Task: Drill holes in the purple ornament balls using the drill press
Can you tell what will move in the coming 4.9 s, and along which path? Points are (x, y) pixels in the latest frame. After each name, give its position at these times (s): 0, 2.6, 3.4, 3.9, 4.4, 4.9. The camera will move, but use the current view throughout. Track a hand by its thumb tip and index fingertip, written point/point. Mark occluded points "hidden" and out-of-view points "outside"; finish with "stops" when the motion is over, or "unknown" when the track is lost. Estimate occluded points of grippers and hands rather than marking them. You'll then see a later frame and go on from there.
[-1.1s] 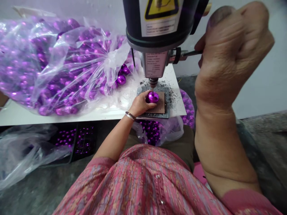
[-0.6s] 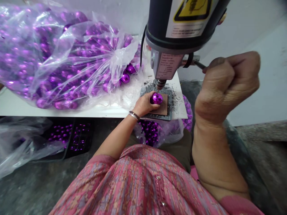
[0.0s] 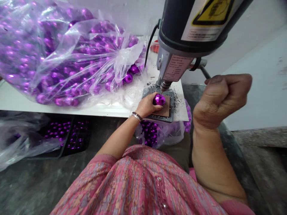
shiny purple ornament ball: (160, 100) (98, 142) hidden hidden hidden hidden
shiny purple ornament ball: (128, 78) (128, 78) (128, 78) (129, 76) (133, 92) (146, 101)
drill press feed lever with red knob: (209, 79) hidden hidden hidden (230, 61) (228, 61)
left hand: (160, 107)/(160, 95) (93, 137)/(96, 135) (129, 98)/(133, 93) (133, 80)/(128, 72) (130, 85)/(134, 85) (150, 101)/(146, 96)

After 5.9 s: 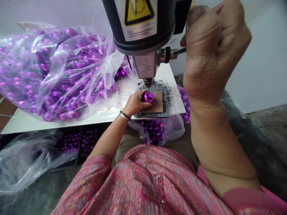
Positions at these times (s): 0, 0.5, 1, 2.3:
drill press feed lever with red knob: (186, 50) (186, 52) (179, 64) (181, 66)
left hand: (149, 105)/(148, 91) (154, 104)/(151, 90) stops
right hand: (200, 5)/(200, 46) (202, 14)/(200, 46) (187, 56)/(188, 67) (193, 43)/(185, 69)

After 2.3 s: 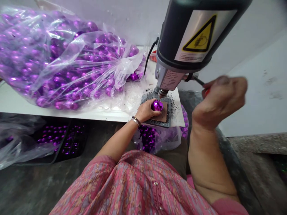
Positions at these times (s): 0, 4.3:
large clear plastic bag of purple balls: (70, 63) (70, 71)
left hand: (159, 113)/(157, 100) (102, 104)/(85, 102)
right hand: (227, 76)/(204, 90) (72, 16)/(83, 20)

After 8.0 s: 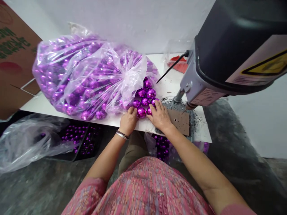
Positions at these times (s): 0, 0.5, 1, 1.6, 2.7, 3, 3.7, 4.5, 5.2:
shiny purple ornament ball: hidden hidden hidden (145, 118) (169, 138) (168, 115) (176, 115) (177, 116) (178, 116)
large clear plastic bag of purple balls: (92, 78) (95, 79) (95, 80) (97, 81) stops
left hand: (136, 116)/(137, 110) (137, 124)/(140, 125) (136, 116)/(135, 109) (138, 109)/(139, 101) (171, 147)/(168, 130) (171, 119)/(166, 111) (175, 122)/(174, 108) (177, 124)/(177, 110) (179, 124)/(178, 111)
right hand: (146, 113)/(150, 103) (144, 116)/(148, 105) (145, 118)/(148, 108) (159, 141)/(156, 134) (173, 140)/(168, 133) (190, 142)/(183, 140) (199, 154)/(194, 153) outside unknown

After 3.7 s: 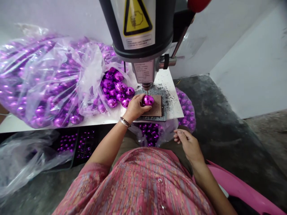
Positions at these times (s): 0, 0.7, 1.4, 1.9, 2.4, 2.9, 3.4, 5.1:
shiny purple ornament ball: (126, 103) (126, 103) (126, 103) (126, 103) (126, 103) (126, 103) (126, 103) (138, 101)
drill press feed lever with red knob: (193, 11) (193, 11) (189, 36) (187, 54) (184, 76) (177, 81) (174, 87) (195, 39)
left hand: (149, 107)/(146, 95) (151, 108)/(149, 96) (152, 108)/(150, 96) (152, 108)/(150, 96) (153, 108)/(151, 97) (153, 108)/(150, 97) (153, 108)/(150, 97) (136, 100)/(138, 94)
right hand: (176, 130)/(174, 131) outside/(213, 33) unknown

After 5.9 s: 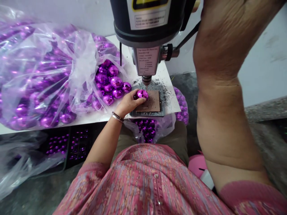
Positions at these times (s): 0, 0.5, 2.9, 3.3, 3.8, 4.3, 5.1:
shiny purple ornament ball: (117, 82) (117, 82) (115, 85) (116, 84) (136, 99) (142, 97) (147, 96)
drill press feed lever with red knob: (198, 27) (199, 27) (203, 32) (202, 34) (199, 33) (198, 34) (199, 36)
left hand: (145, 99)/(144, 93) (147, 103)/(147, 90) (116, 85)/(111, 82) (122, 87)/(112, 77) (139, 105)/(134, 91) (145, 102)/(143, 92) (150, 103)/(148, 95)

